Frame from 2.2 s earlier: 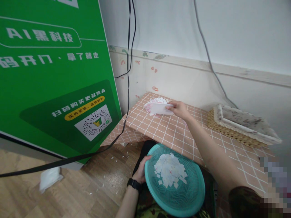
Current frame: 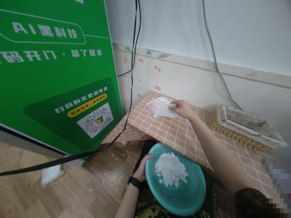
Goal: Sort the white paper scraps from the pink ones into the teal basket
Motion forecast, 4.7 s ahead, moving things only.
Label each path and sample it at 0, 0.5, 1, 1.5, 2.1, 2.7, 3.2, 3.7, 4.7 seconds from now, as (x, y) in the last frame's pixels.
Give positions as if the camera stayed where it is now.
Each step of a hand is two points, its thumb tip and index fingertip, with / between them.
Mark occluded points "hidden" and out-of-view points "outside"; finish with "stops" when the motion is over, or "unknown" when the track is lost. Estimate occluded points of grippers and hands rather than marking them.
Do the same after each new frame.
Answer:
teal plastic basket: (176, 179) (176, 179) (175, 179) (175, 179) (175, 179) (175, 179) (175, 179) (173, 178) (151, 162)
white scraper card: (166, 110) (169, 109) (167, 114) (168, 114) (167, 114) (168, 111) (166, 110) (168, 117) (164, 124)
small bunch of white paper scraps: (156, 116) (157, 118) (156, 120) (155, 124) (155, 124) (155, 124) (155, 124) (155, 124) (155, 130)
left hand: (152, 155)/(158, 158) (152, 155)/(157, 158) (151, 155)/(157, 158) (152, 155)/(157, 158) (152, 155)/(157, 158) (151, 155)/(156, 158) (151, 155)/(157, 158) (149, 154)/(154, 157) (131, 146)/(134, 146)
right hand: (171, 107)/(170, 106) (174, 107)/(173, 105) (172, 111)/(171, 110) (173, 112)/(171, 110) (172, 112)/(171, 111) (173, 110)/(172, 109) (170, 108)/(169, 107) (173, 115)/(172, 113) (173, 128)/(169, 125)

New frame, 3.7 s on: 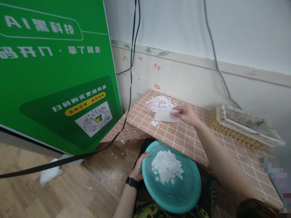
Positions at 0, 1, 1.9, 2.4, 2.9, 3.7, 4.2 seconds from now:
teal plastic basket: (171, 177) (149, 161) (150, 161) (150, 161) (151, 161) (151, 162) (164, 176)
white scraper card: (167, 116) (163, 123) (168, 115) (157, 111) (161, 120) (163, 119) (198, 119)
left hand: (148, 153)/(153, 156) (129, 145)/(133, 145) (130, 145)/(134, 145) (130, 145)/(135, 145) (131, 145)/(136, 145) (132, 147)/(136, 147) (145, 152)/(149, 153)
right hand: (173, 113)/(171, 112) (172, 127)/(168, 124) (174, 116)/(172, 113) (162, 112)/(160, 111) (168, 120)/(165, 120) (167, 130)/(163, 122) (206, 120)/(203, 118)

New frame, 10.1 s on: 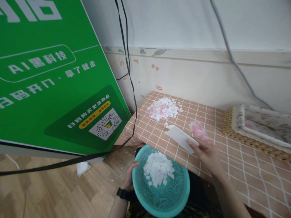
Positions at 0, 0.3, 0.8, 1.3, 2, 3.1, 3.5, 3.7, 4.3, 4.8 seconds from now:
teal plastic basket: (161, 182) (160, 182) (160, 183) (157, 179) stops
white scraper card: (182, 139) (180, 137) (175, 136) (181, 138) (177, 134) (188, 130) (186, 133) (184, 135) (188, 133) (187, 132)
small bunch of white paper scraps: (168, 127) (167, 127) (164, 130) (165, 135) (163, 139) (169, 127) (168, 129) stops
left hand: (140, 161)/(144, 165) (139, 160)/(143, 162) (139, 161)/(144, 163) (136, 160)/(140, 161) (134, 158)/(139, 159) stops
right hand: (190, 143)/(187, 140) (187, 139)/(185, 137) (184, 136)/(182, 134) (188, 138)/(186, 135) (183, 136)/(181, 133) (194, 130)/(193, 125) (193, 133)/(191, 130) (191, 135)/(190, 133) (194, 135)/(194, 132) (193, 133)/(192, 130)

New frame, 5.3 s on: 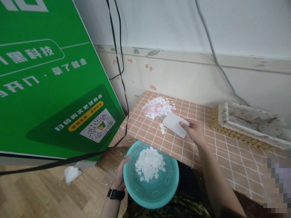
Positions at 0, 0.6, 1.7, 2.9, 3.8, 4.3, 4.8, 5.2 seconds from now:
white scraper card: (176, 125) (174, 128) (174, 130) (166, 136) (171, 117) (170, 115) stops
small bunch of white paper scraps: (162, 128) (161, 131) (160, 134) (152, 138) hidden hidden hidden hidden
right hand: (181, 122)/(179, 120) (181, 127)/(179, 125) (181, 130)/(179, 129) (172, 136)/(169, 136) (176, 117)/(175, 117) (175, 114)/(174, 113) (174, 115)/(172, 113) (173, 116)/(171, 114)

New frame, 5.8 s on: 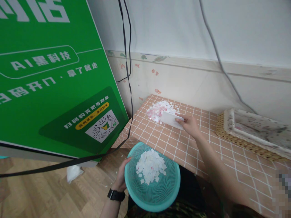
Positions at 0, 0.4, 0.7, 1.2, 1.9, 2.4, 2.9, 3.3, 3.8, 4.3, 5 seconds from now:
white scraper card: (172, 121) (171, 122) (174, 125) (169, 126) (166, 137) (162, 146) (180, 122) stops
small bunch of white paper scraps: (160, 122) (160, 125) (161, 126) (158, 130) (153, 138) (151, 145) hidden hidden hidden hidden hidden
right hand: (177, 119)/(175, 116) (176, 120)/(174, 120) (178, 122)/(177, 123) (175, 125)/(172, 124) (173, 137)/(170, 136) (169, 148)/(165, 147) (186, 124)/(184, 122) (185, 121)/(182, 119) stops

